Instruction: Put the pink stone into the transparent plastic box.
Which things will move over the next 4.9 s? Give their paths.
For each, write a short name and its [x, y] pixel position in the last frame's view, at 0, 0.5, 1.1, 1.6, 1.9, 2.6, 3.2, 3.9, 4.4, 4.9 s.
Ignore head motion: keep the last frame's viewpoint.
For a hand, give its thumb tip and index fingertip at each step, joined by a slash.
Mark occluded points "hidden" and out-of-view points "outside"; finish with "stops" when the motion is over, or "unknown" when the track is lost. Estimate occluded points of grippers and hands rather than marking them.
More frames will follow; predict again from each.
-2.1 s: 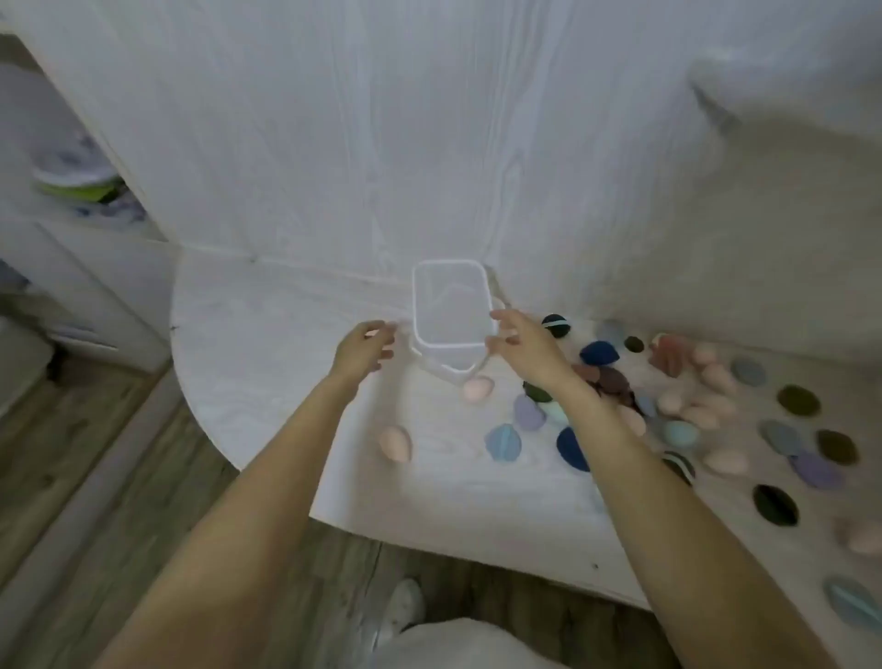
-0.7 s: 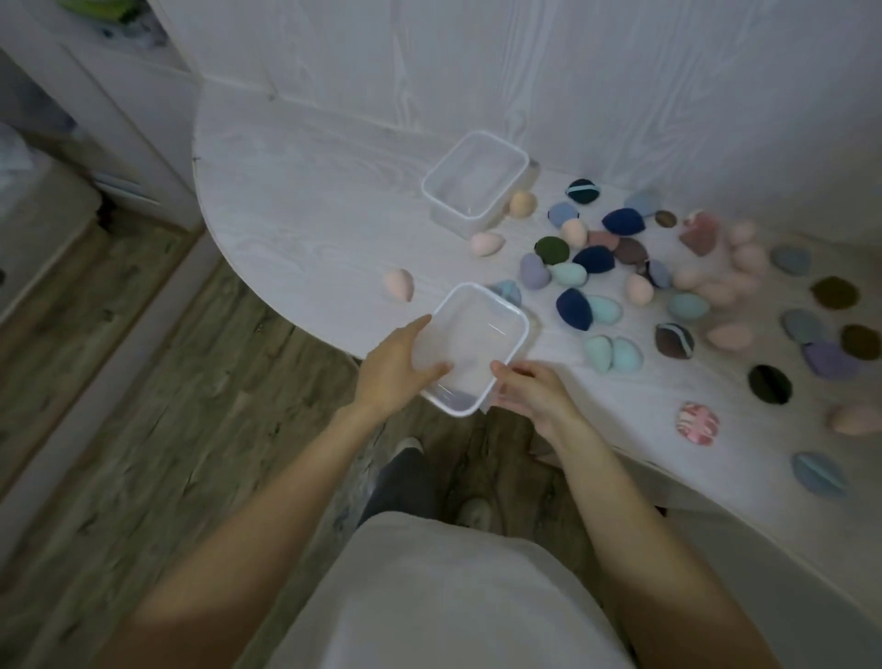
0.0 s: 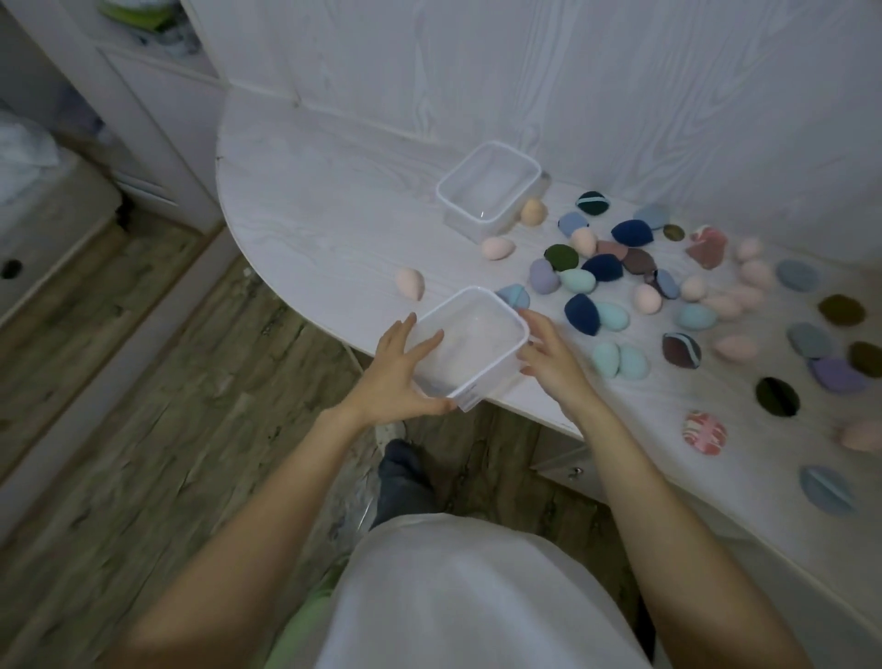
clear plastic box with hinged lid: [467, 348] [438, 344] [413, 343] [369, 338] [374, 322] [450, 257] [464, 256] [462, 258] [447, 254] [483, 256]
pink egg-shaped sponge: [409, 283] [409, 283] [409, 283] [410, 285] [435, 272] [455, 260] [419, 273] [412, 270] [403, 274] [438, 277]
pink egg-shaped sponge: [498, 247] [498, 247] [498, 247] [498, 247] [498, 247] [498, 247] [498, 247] [498, 247] [511, 245] [469, 271]
left hand: [459, 405]/[442, 329] [326, 281]/[381, 316] [336, 312]/[345, 311] [274, 305]/[299, 320] [289, 283]/[309, 288] [418, 203]/[412, 195] [401, 262]/[406, 242] [409, 276]/[403, 267] [399, 283]/[395, 268] [433, 284]/[436, 265]
right hand: [513, 338]/[517, 307] [496, 348]/[500, 316] [473, 350]/[475, 325] [428, 292]/[410, 272] [425, 284]/[425, 261] [453, 253]/[462, 234] [420, 262]/[418, 253] [545, 244]/[541, 237] [521, 250]/[525, 237] [474, 271]/[472, 254]

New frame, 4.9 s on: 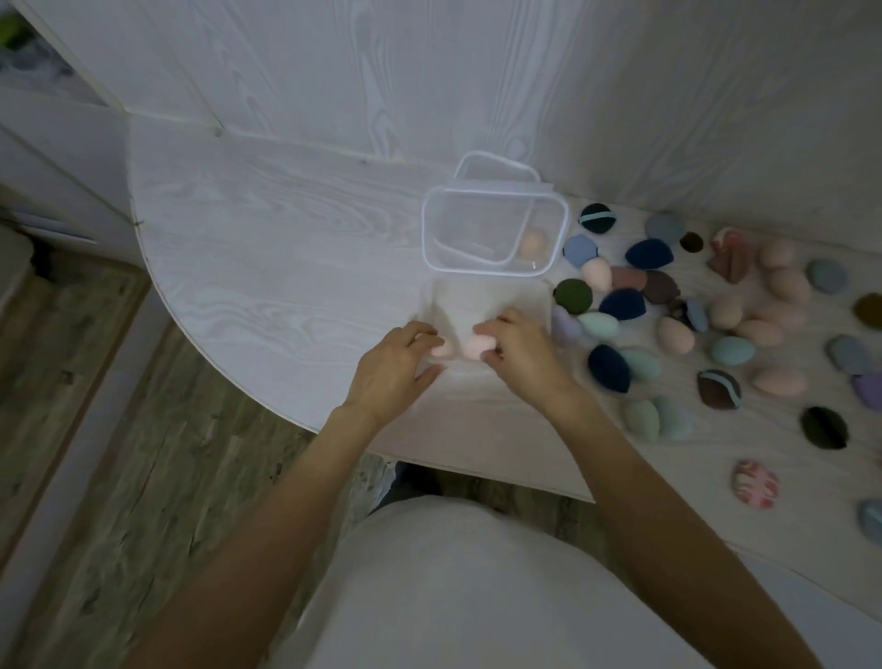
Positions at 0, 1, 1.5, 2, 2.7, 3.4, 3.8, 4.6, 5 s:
pink egg-shaped sponge: [477, 345] [470, 351] hidden hidden [494, 352] stops
pink egg-shaped sponge: [597, 273] [597, 273] [600, 279] [599, 279] [483, 314] [465, 345] [458, 357] hidden hidden
pink egg-shaped sponge: [675, 335] [675, 335] [681, 339] [674, 335] [595, 316] [586, 316] [553, 312] [521, 349] [519, 348]
left hand: [438, 369]/[437, 343] [445, 336]/[444, 322] [604, 296]/[617, 267] [603, 277]/[611, 249] [487, 334]/[507, 302] [458, 344]/[485, 331] [467, 374]/[470, 352] [472, 370]/[488, 339] [474, 368]/[487, 342]
right hand: [484, 349]/[477, 325] [483, 337]/[483, 335] [681, 341]/[672, 330] [675, 346]/[686, 327] [583, 322]/[606, 302] [568, 324]/[591, 305] [540, 326]/[559, 308] [521, 339]/[506, 332] [507, 355]/[523, 353]

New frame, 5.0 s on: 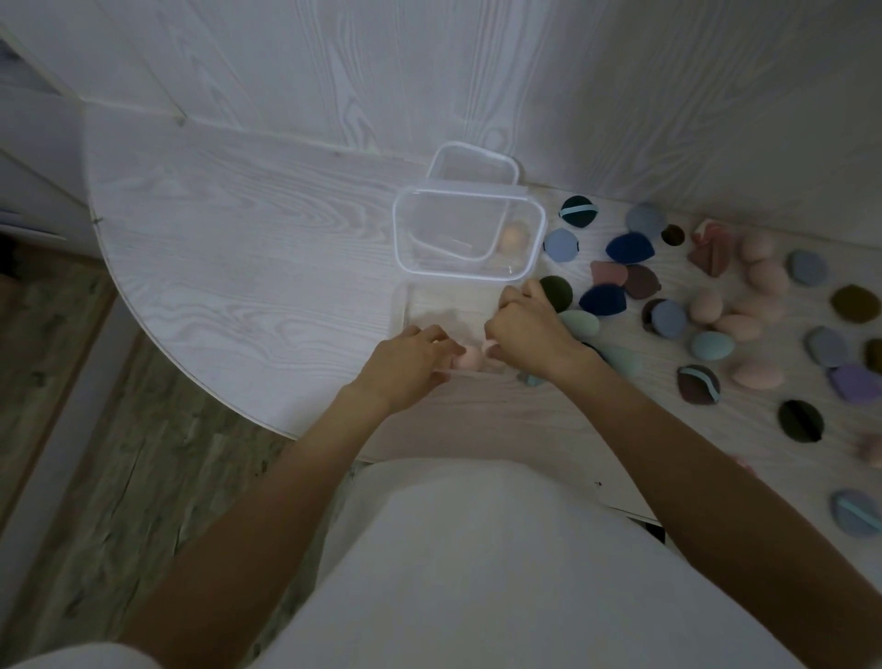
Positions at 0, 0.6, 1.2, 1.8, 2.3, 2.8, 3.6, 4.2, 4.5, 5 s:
clear plastic box with hinged lid: [460, 317] [454, 315] [454, 308] [451, 311] [453, 308] [450, 308] [451, 319] [480, 333] [479, 336] [509, 355]
pink egg-shaped sponge: [492, 353] [492, 311] [492, 311] [492, 311] [492, 311] [476, 311] [488, 330] [556, 346] stops
peach egg-shaped sponge: [513, 239] [513, 239] [539, 247] [494, 346] [490, 348] [511, 355] stops
pink egg-shaped sponge: [758, 375] [758, 375] [758, 375] [758, 375] [758, 375] [758, 375] [758, 375] [758, 375] [731, 374] [677, 373]
left hand: [451, 369]/[465, 342] [440, 375]/[457, 344] [441, 369]/[455, 340] [438, 369]/[447, 349] [438, 358]/[476, 332] [436, 364]/[475, 334] [490, 372]/[479, 309] [524, 382]/[517, 321] [524, 382]/[521, 321] [545, 406]/[548, 348]
right hand: [485, 355]/[502, 352] [524, 294]/[519, 294] [534, 254]/[544, 236] [490, 339]/[490, 325] [491, 325]/[498, 335] [497, 316]/[493, 303] [491, 322]/[499, 327] [679, 364]/[670, 349] [737, 398]/[730, 374] [674, 376]/[686, 350]

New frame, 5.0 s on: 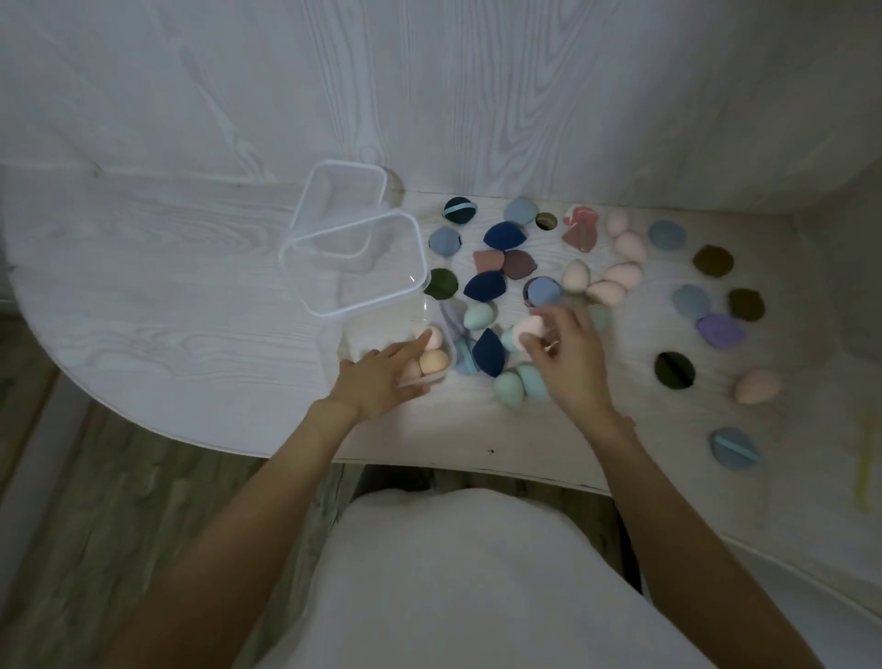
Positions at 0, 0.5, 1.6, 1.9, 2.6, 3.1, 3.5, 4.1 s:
clear plastic box with hinged lid: [386, 337] [380, 337] [389, 327] [382, 318] [381, 314] stops
pink egg-shaped sponge: [529, 331] [407, 317] [421, 317] [419, 293] stops
pink egg-shaped sponge: [606, 292] [606, 292] [606, 292] [606, 292] [607, 293] [410, 298] [390, 316] [389, 316]
left hand: [428, 381]/[427, 328] [422, 379]/[417, 328] [412, 372]/[416, 326] [418, 357]/[418, 314] [424, 344]/[411, 312] [378, 361]/[376, 341] stops
right hand: [527, 335]/[534, 310] [438, 338]/[426, 332] [440, 324]/[426, 318] [479, 310]/[464, 297] [602, 303]/[620, 294] [410, 310]/[406, 282] [400, 314]/[391, 305] [404, 316]/[391, 306]

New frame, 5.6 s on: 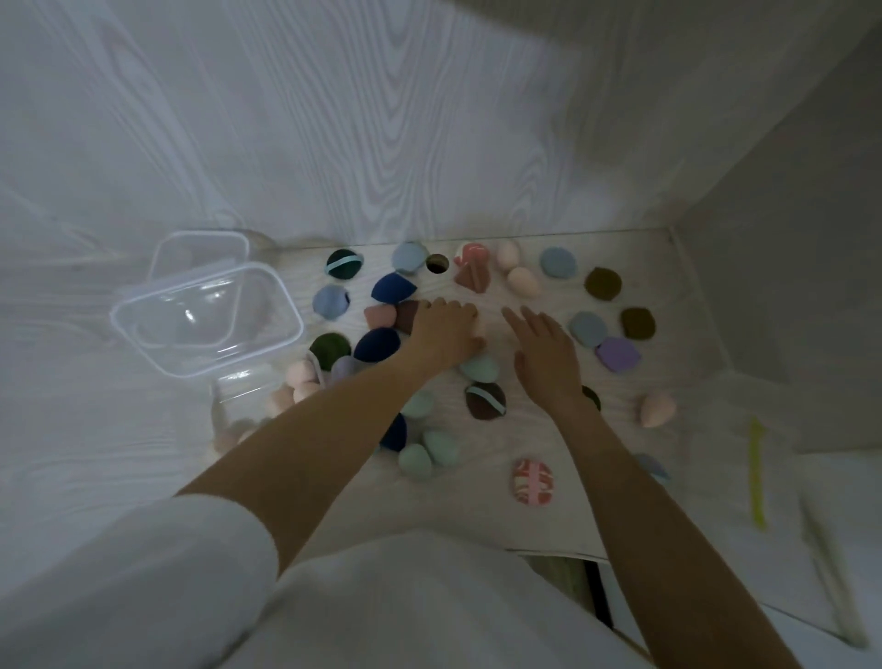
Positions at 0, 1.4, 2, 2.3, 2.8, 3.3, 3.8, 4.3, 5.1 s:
clear plastic box with hinged lid: [259, 393] [259, 393] [271, 403] [268, 403] [275, 403] [266, 397] [225, 355] stops
pink egg-shaped sponge: hidden [243, 369] [250, 395] [249, 395] [254, 395] hidden hidden hidden [265, 392]
pink egg-shaped sponge: [507, 255] [507, 255] [507, 255] [507, 255] [507, 255] [507, 255] [507, 255] [515, 251] [204, 415]
pink egg-shaped sponge: [524, 281] [524, 281] [524, 281] [524, 281] [524, 281] [524, 281] [524, 281] [542, 316] [357, 370]
left hand: [483, 332]/[467, 313] [251, 420]/[239, 410] [287, 462]/[252, 414] [286, 460]/[252, 410] [290, 467]/[257, 406] [319, 397]/[320, 382] [494, 267]/[498, 240] [515, 265]/[512, 253] [217, 425]/[202, 401]
right hand: [526, 354]/[511, 313] [276, 376]/[270, 354] [270, 381]/[268, 378] [291, 391]/[281, 387] [285, 387]/[276, 384] [402, 365]/[392, 348] [543, 299]/[545, 269] [526, 319]/[537, 305] [355, 386]/[362, 375]

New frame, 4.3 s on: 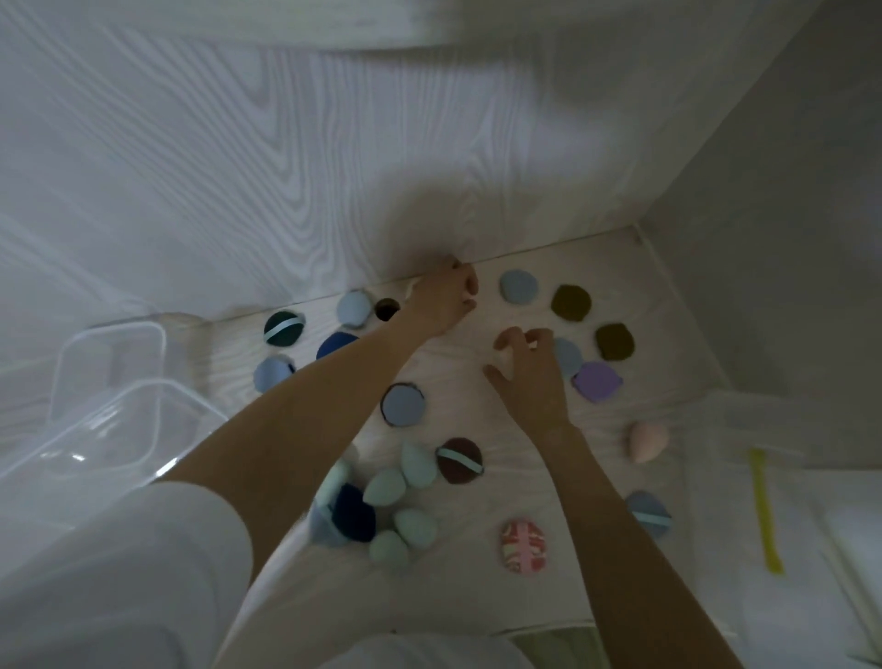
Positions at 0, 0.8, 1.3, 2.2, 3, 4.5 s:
clear plastic box with hinged lid: [145, 469] [145, 469] [145, 469] [202, 533] [214, 514] [205, 523]
pink egg-shaped sponge: [469, 284] [122, 566] [169, 565] hidden hidden hidden
pink egg-shaped sponge: [507, 356] [297, 477] [270, 504] hidden [186, 512] [186, 512]
pink egg-shaped sponge: [646, 441] [646, 441] [646, 441] [646, 441] [646, 441] [250, 509]
left hand: [472, 300]/[467, 286] [144, 570]/[120, 548] [166, 586]/[161, 579] [214, 619]/[184, 553] [217, 591]/[194, 516] [232, 604]/[179, 532]
right hand: [490, 364]/[500, 346] [297, 498]/[301, 486] [270, 523]/[277, 509] [194, 538]/[196, 532] [253, 509]/[235, 489] [254, 516]/[251, 478]

